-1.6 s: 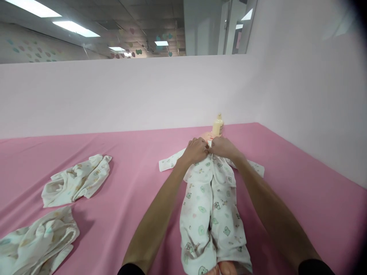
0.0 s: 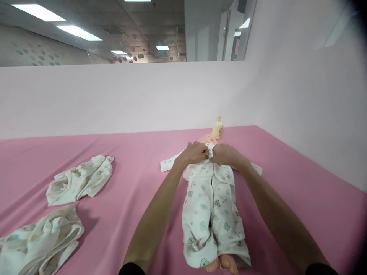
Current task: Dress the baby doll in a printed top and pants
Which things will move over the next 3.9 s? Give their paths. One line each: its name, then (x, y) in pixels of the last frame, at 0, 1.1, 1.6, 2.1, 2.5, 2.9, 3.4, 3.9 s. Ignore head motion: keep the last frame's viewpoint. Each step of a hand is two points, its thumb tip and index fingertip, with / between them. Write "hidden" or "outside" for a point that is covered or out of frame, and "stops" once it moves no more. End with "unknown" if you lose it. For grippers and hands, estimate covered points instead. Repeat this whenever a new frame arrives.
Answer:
baby doll: (210, 173) (210, 173) (210, 173) (210, 173) (207, 158) (207, 157) (209, 154) (211, 154)
green-print baby top: (210, 169) (210, 169) (228, 156) (230, 161) (183, 167) (182, 165) (183, 162) (178, 162)
left hand: (206, 156)/(208, 160) (206, 155)/(209, 159) (169, 146)/(172, 147) (179, 149)/(176, 150) (181, 153)/(179, 155) (176, 155)/(175, 154) (172, 157)/(171, 159) (173, 148)/(168, 155)
right hand: (215, 159)/(218, 160) (216, 158)/(214, 161) (239, 146)/(244, 146) (231, 145)/(232, 137) (188, 159)/(184, 154) (191, 162)/(185, 152) (196, 152)/(191, 143) (189, 156)/(186, 151)

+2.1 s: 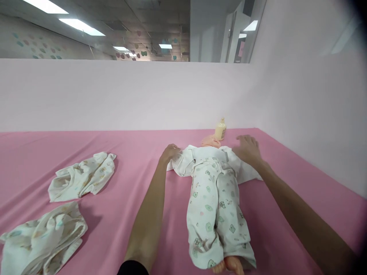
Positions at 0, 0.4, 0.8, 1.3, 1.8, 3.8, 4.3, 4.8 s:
green-print baby top: (234, 163) (185, 167) (185, 165) (186, 162) (182, 162) (242, 169) (242, 169) (250, 169)
left hand: (183, 149)/(180, 150) (184, 153)/(183, 155) (180, 154)/(178, 154) (176, 157)/(174, 158) (177, 148)/(172, 155) (173, 141)/(169, 143) (238, 160)/(234, 164) (230, 161)/(227, 164)
right hand: (235, 147)/(237, 139) (192, 159)/(188, 154) (195, 162)/(189, 152) (200, 153)/(195, 143) (193, 156)/(190, 151) (260, 164)/(267, 172) (263, 167)/(261, 170) (302, 164)/(294, 164)

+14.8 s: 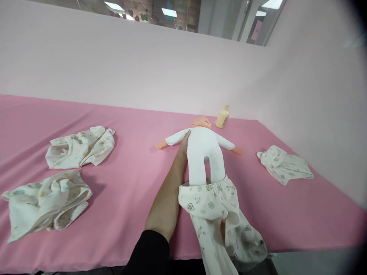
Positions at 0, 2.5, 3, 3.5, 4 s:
green-print baby pants: hidden outside outside (300, 264) (280, 199)

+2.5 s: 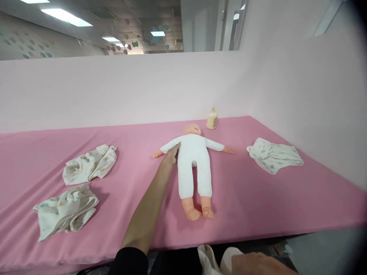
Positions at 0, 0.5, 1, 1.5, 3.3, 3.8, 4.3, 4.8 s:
green-print baby pants: (219, 261) (236, 244) (219, 234) (217, 186) (200, 143) (201, 152) (181, 142) (137, 139)
right hand: outside/(214, 271) (246, 213)/(238, 192) (283, 235)/(219, 179) (253, 155)/(260, 157) (247, 120)/(248, 120) (237, 128)/(246, 117) (231, 121)/(236, 111) unknown

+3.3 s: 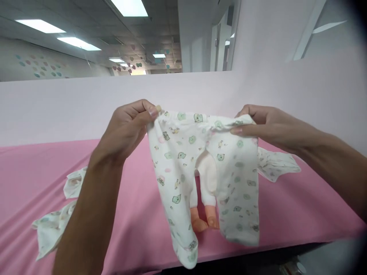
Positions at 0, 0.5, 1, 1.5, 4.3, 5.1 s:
green-print baby pants: (206, 149) (208, 156) (185, 149) (156, 147) (306, 197) (281, 188)
cream pastel-print baby top: (75, 183) (75, 183) (75, 183) (75, 183) (75, 183) (100, 175)
left hand: (159, 111)/(155, 120) (174, 111)/(170, 122) (154, 121)/(154, 128) (152, 117)/(152, 134) (196, 145)/(194, 152) (130, 158)/(126, 163)
right hand: (242, 131)/(244, 131) (234, 137)/(241, 128) (229, 132)/(233, 123) unknown

